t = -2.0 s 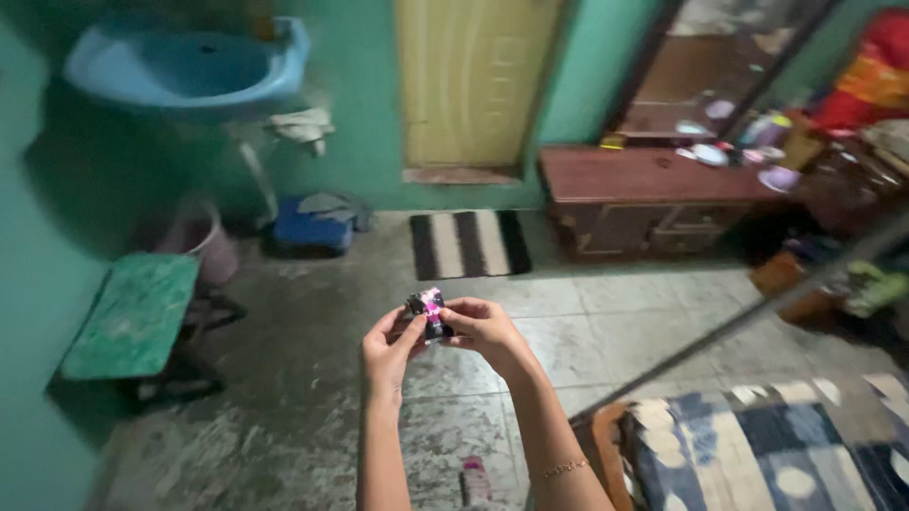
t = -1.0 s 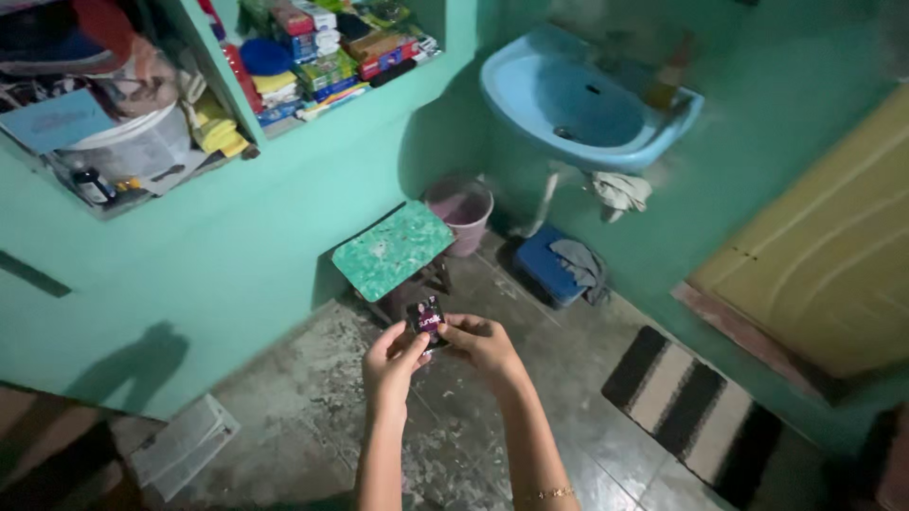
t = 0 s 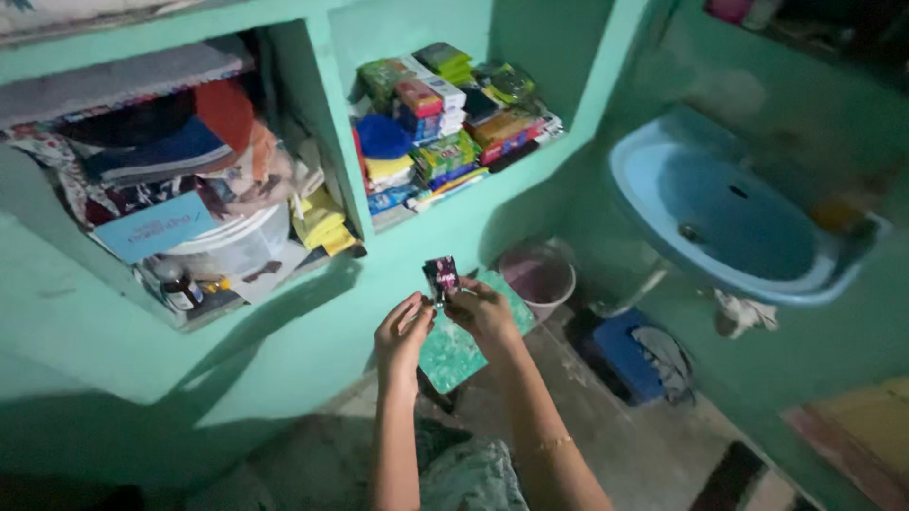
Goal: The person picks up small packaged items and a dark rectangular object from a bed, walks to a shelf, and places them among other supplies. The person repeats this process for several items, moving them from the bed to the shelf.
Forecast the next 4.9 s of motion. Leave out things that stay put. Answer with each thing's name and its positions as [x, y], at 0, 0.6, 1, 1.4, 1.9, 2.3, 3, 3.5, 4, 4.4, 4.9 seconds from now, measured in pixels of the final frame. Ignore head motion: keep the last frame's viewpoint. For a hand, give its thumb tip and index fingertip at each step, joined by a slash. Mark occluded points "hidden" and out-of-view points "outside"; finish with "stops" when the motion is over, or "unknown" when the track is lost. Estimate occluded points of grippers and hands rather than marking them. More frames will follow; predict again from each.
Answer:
black Sunsilk shampoo sachet: [443, 278] [374, 202] [369, 195] [373, 198] [373, 198] [373, 198] hidden hidden hidden hidden hidden
left hand: [426, 309]/[419, 296] [380, 250]/[378, 245] [373, 246]/[371, 241] [380, 242]/[379, 236] [387, 208]/[386, 213] [453, 212]/[454, 208] [674, 401]/[687, 396] outside unknown
right hand: [459, 293]/[454, 282] [382, 213]/[383, 208] [374, 207]/[381, 205] [388, 218]/[393, 206] [415, 193]/[415, 198] [513, 215]/[512, 213] [724, 469]/[731, 463] outside unknown

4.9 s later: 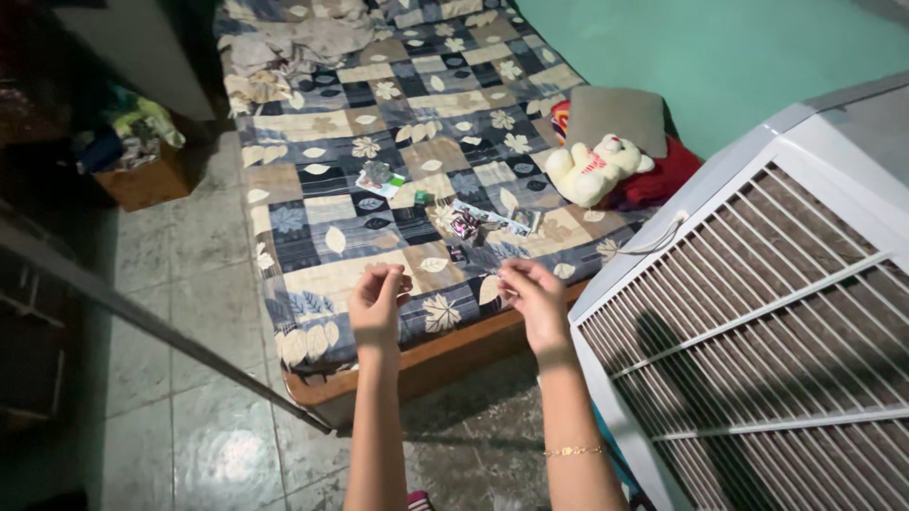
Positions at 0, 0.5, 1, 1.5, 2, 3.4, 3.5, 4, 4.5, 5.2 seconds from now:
black Sunsilk shampoo sachet: [457, 253] [457, 253] [457, 253] [456, 262] [455, 261] [334, 225] [311, 252] outside outside outside
left hand: [395, 268]/[400, 271] [426, 240]/[428, 240] [452, 248]/[447, 249] [446, 259]/[440, 267] [450, 265]/[449, 268] [320, 233]/[315, 233] [299, 265]/[294, 260] outside outside outside
right hand: [508, 271]/[507, 265] [537, 244]/[540, 240] [482, 261]/[482, 260] [458, 265]/[464, 262] [455, 266]/[458, 262] [341, 212]/[327, 215] [322, 238]/[308, 243] [214, 494]/[198, 502] outside outside

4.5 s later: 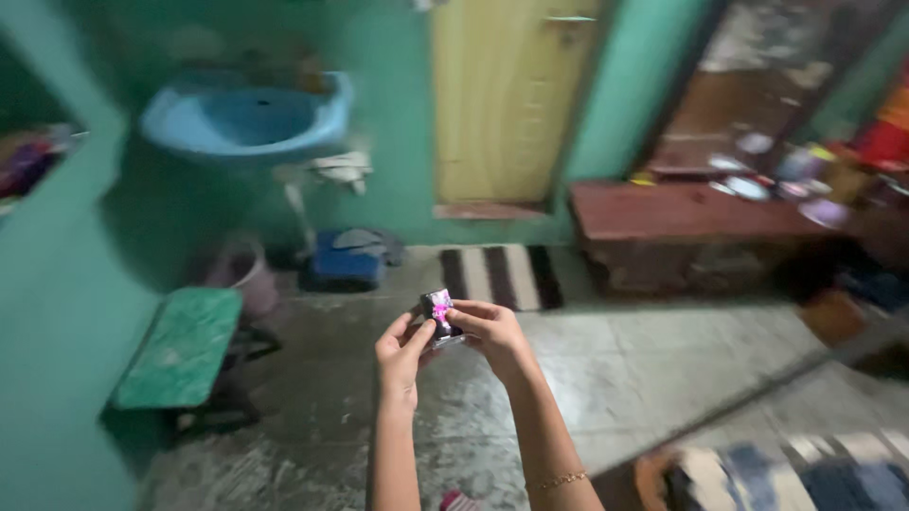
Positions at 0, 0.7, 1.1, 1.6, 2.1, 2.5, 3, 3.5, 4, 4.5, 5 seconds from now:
black Sunsilk shampoo sachet: [440, 315] [286, 301] [217, 289] [89, 258] [28, 255] outside outside outside stops
left hand: [430, 324]/[426, 308] [291, 321]/[267, 322] [227, 306]/[204, 305] [103, 273]/[82, 272] [37, 273]/[24, 274] outside outside outside outside outside outside
right hand: [454, 311]/[447, 305] [309, 295]/[298, 294] [251, 286]/[242, 291] [130, 262]/[122, 262] [70, 257]/[62, 259] outside outside outside outside outside [56, 207]/[65, 207]

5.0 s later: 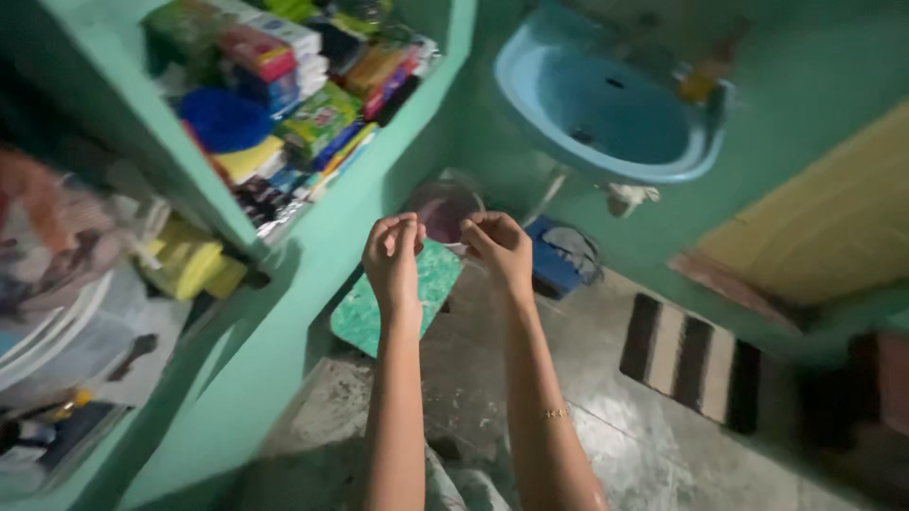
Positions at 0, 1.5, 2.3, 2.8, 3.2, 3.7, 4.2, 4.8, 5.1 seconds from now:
left hand: [409, 221]/[412, 220] outside outside outside outside outside outside outside outside
right hand: [470, 223]/[472, 222] outside outside unknown

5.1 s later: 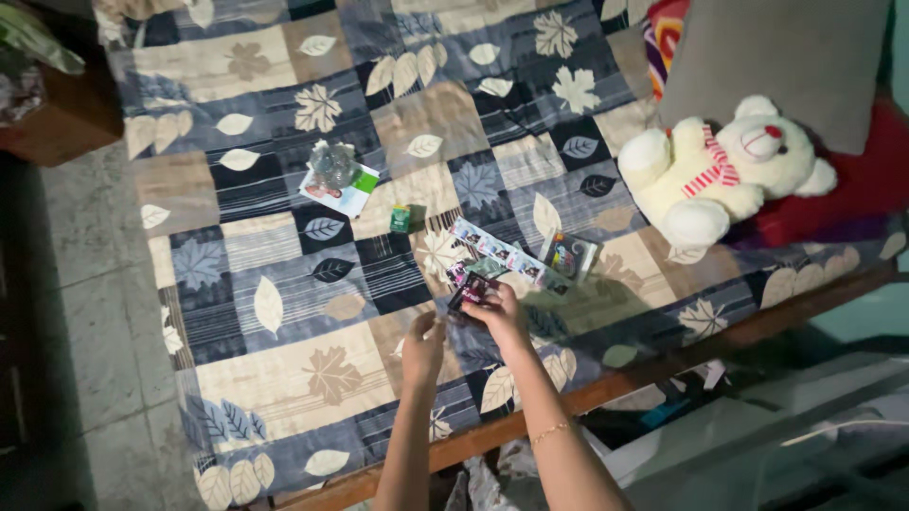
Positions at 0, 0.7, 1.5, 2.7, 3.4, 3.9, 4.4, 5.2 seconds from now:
black Sunsilk shampoo sachet: [474, 291] [308, 361] outside hidden hidden hidden hidden hidden
left hand: [441, 319]/[435, 311] [282, 369]/[294, 349] outside outside unknown
right hand: [469, 308]/[481, 289] [332, 349]/[322, 320] outside unknown

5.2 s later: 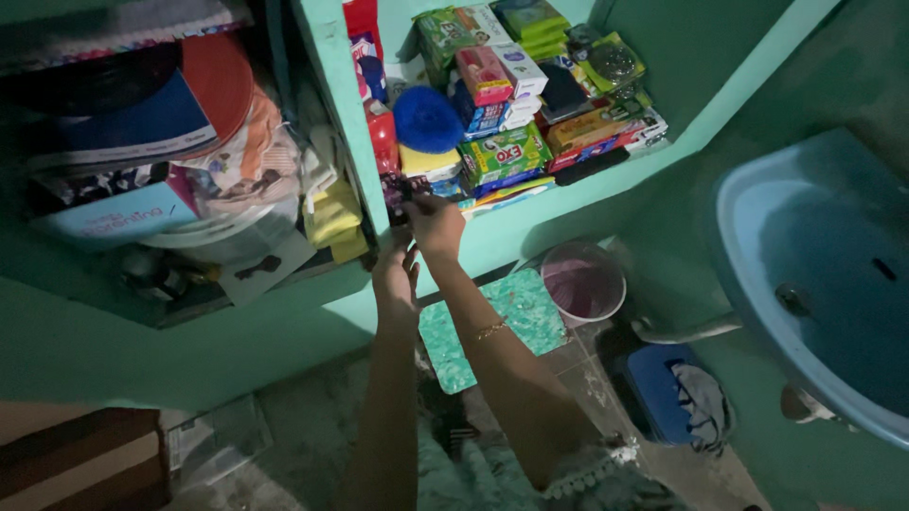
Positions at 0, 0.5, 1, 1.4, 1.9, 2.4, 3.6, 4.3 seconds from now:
left hand: [401, 239]/[406, 231] [405, 239]/[411, 224] [413, 237]/[416, 227] [415, 226]/[415, 230] [435, 273]/[434, 263] [583, 385]/[583, 381] unknown
right hand: [410, 207]/[416, 197] [422, 218]/[425, 206] [430, 221]/[435, 208] [469, 216]/[472, 207] [487, 278]/[491, 273] [640, 442]/[645, 432] unknown

